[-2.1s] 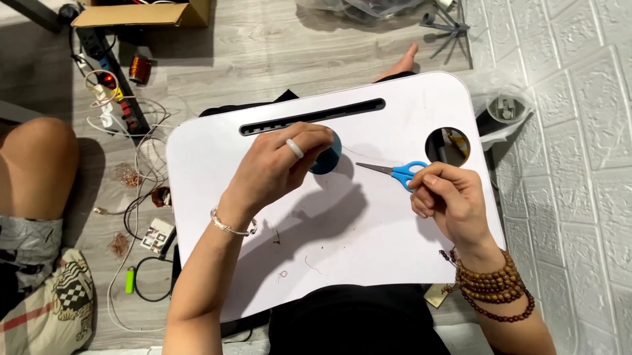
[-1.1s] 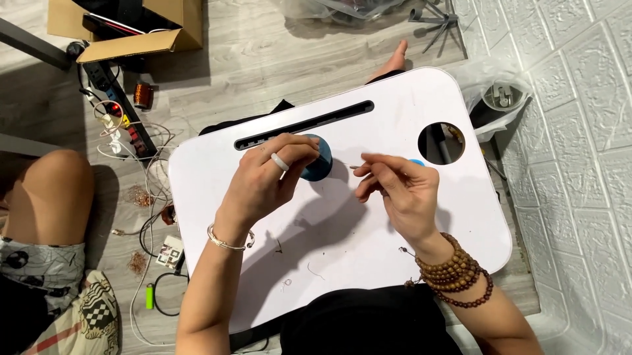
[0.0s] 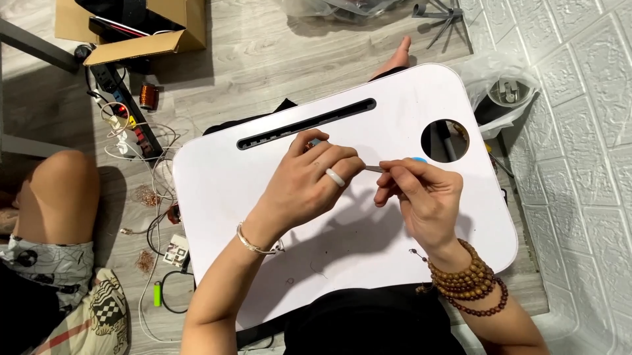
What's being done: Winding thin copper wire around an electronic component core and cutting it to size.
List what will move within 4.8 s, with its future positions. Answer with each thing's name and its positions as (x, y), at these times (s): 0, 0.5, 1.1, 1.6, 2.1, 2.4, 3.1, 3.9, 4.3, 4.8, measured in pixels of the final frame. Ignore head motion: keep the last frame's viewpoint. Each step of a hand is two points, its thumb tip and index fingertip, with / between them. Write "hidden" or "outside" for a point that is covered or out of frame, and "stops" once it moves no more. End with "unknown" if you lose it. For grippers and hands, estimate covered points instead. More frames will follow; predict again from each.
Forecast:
thin copper wire strand: (373, 167) (381, 171) (388, 177) (388, 185) (382, 201) (374, 212) hidden hidden hidden hidden
left hand: (354, 160)/(357, 163) (372, 168)/(367, 167) (377, 171)/(364, 178) (377, 180)/(354, 185) (366, 194)/(351, 199) (363, 203)/(356, 205) (352, 212)/(348, 224) (362, 215)/(352, 222) stops
right hand: (397, 169)/(385, 165) (399, 173)/(388, 166) (400, 187)/(396, 178) (400, 190)/(396, 187) (404, 210)/(392, 207) (384, 219)/(377, 219) (379, 224)/(366, 229) (377, 227)/(376, 235) (385, 231)/(373, 229) (384, 234)/(377, 230)

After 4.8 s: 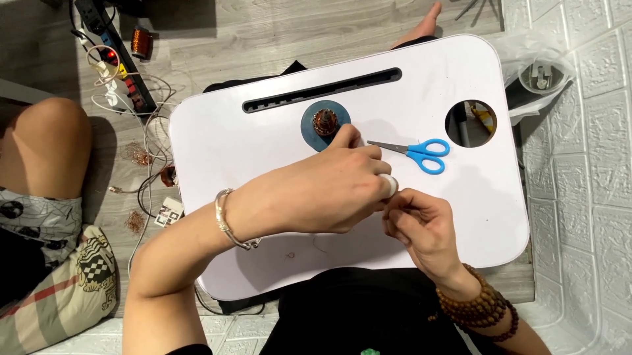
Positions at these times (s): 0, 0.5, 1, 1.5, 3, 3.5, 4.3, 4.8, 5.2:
thin copper wire strand: hidden hidden hidden (393, 193) hidden (376, 172) (374, 160) (374, 141) (332, 139)
left hand: (375, 202)/(362, 204) (380, 197)/(364, 202) (384, 193)/(364, 198) (382, 194)/(364, 197) (387, 191)/(363, 196) (335, 129)/(354, 111) (320, 132)/(322, 126) stops
right hand: (393, 218)/(387, 214) (391, 213)/(387, 202) (394, 212)/(391, 198) (394, 208)/(392, 198) (397, 210)/(387, 197) (398, 203)/(392, 200) (408, 183)/(402, 187) (423, 126)/(402, 114) (340, 139)/(332, 155)

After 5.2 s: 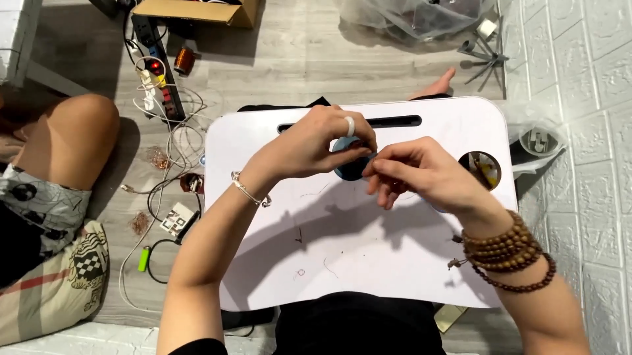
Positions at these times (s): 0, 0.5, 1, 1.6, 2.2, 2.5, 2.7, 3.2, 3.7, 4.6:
thin copper wire strand: (373, 161) (373, 160) (372, 162) (373, 171) (379, 167) (387, 172) (392, 173) (411, 179) (422, 183) (428, 185)
left hand: (366, 152)/(370, 149) (368, 154)/(374, 149) (361, 147)/(372, 140) (366, 153)/(371, 147) (370, 155)/(374, 151) (373, 158)/(375, 155) (373, 158)/(377, 156) (380, 162)/(382, 159) (404, 168)/(399, 168) (411, 174)/(410, 173)
right hand: (380, 163)/(369, 175) (378, 165)/(366, 173) (381, 164)/(373, 179) (378, 170)/(370, 186) (390, 175)/(382, 191) (401, 183)/(394, 199) (407, 189)/(399, 203) (435, 200)/(427, 214) (442, 199)/(435, 215) (446, 200)/(437, 211)

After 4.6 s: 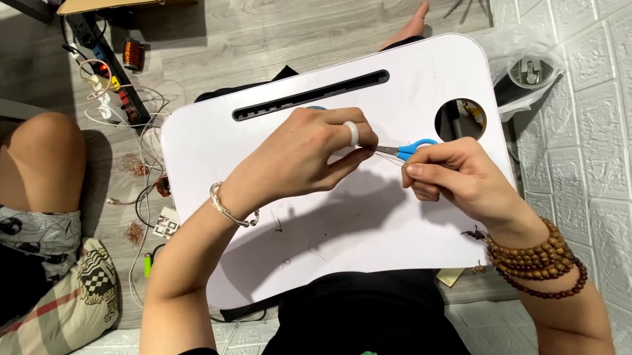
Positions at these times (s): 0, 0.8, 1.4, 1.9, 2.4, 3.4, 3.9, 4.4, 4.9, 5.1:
thin copper wire strand: (388, 159) (390, 162) (367, 165) (351, 180) (351, 179) (345, 161) (343, 155) stops
left hand: (364, 152)/(363, 152) (362, 153)/(365, 153) (313, 146)/(321, 136) (317, 144)/(342, 135) (322, 151)/(334, 140) (338, 161)/(342, 147) (329, 160)/(338, 150) (328, 162)/(339, 146) (335, 167)/(341, 148) (330, 165)/(341, 148)
right hand: (413, 170)/(405, 184) (422, 173)/(403, 163) (387, 179)/(379, 187) (370, 199)/(361, 206) (371, 196)/(362, 205) (352, 167)/(348, 174) (355, 166)/(353, 169) (340, 176)/(338, 180) stops

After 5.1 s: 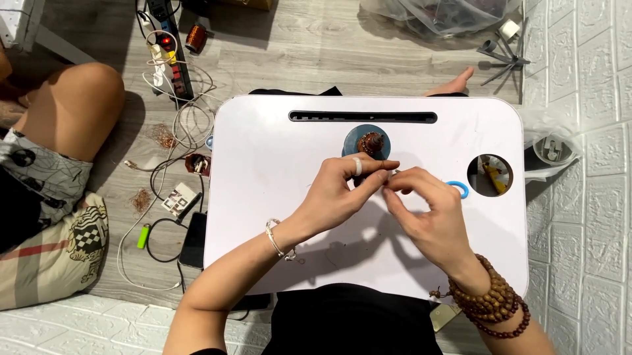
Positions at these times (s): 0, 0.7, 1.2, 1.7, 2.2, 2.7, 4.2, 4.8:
thin copper wire strand: (392, 174) (400, 154) (406, 148) (408, 146) (419, 156) (419, 166) (378, 153) (381, 147)
left hand: (383, 177)/(396, 165) (355, 161)/(369, 158) (337, 155)/(349, 161) (303, 156)/(314, 160) (285, 180)/(298, 181) (390, 161)/(373, 164) (366, 150)/(374, 145) (370, 147)/(376, 136)
right hand: (386, 188)/(386, 190) (427, 157)/(417, 162) (441, 151)/(429, 154) (456, 152)/(443, 154) (462, 184)/(454, 179) (453, 198)/(451, 185) (383, 156)/(379, 157) (391, 146)/(381, 151)

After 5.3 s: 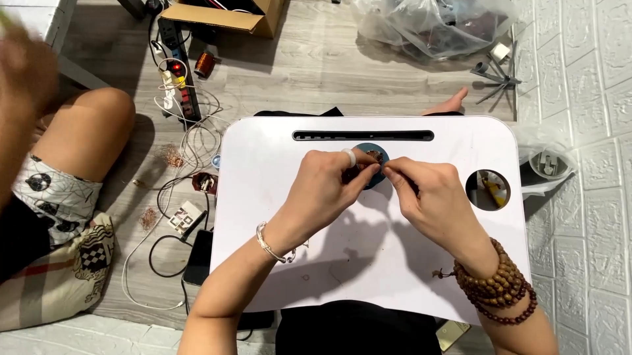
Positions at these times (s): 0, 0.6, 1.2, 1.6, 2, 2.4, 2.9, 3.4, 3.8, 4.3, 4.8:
thin copper wire strand: (382, 166) (380, 163) (382, 168) (387, 171) (379, 178) (385, 175) (401, 171) (403, 170) (403, 169) (406, 165) (391, 161)
left hand: (371, 165)/(374, 161) (370, 166)/(371, 162) (365, 168)/(370, 165) (363, 174)/(367, 175) (374, 186)/(377, 186) (395, 197)/(399, 196) (431, 209)/(441, 195) (445, 187)/(448, 184) (447, 188)/(451, 186) (444, 200)/(441, 185) (414, 270)/(396, 261)
right hand: (394, 162)/(381, 174) (392, 161)/(382, 172) (395, 163)/(383, 173) (410, 164)/(397, 178) (396, 169)/(382, 176) (367, 184)/(360, 174) (368, 187)/(364, 175) (346, 194)/(350, 186) (337, 197)/(339, 189) (336, 221)/(361, 191) (398, 172)/(397, 160)

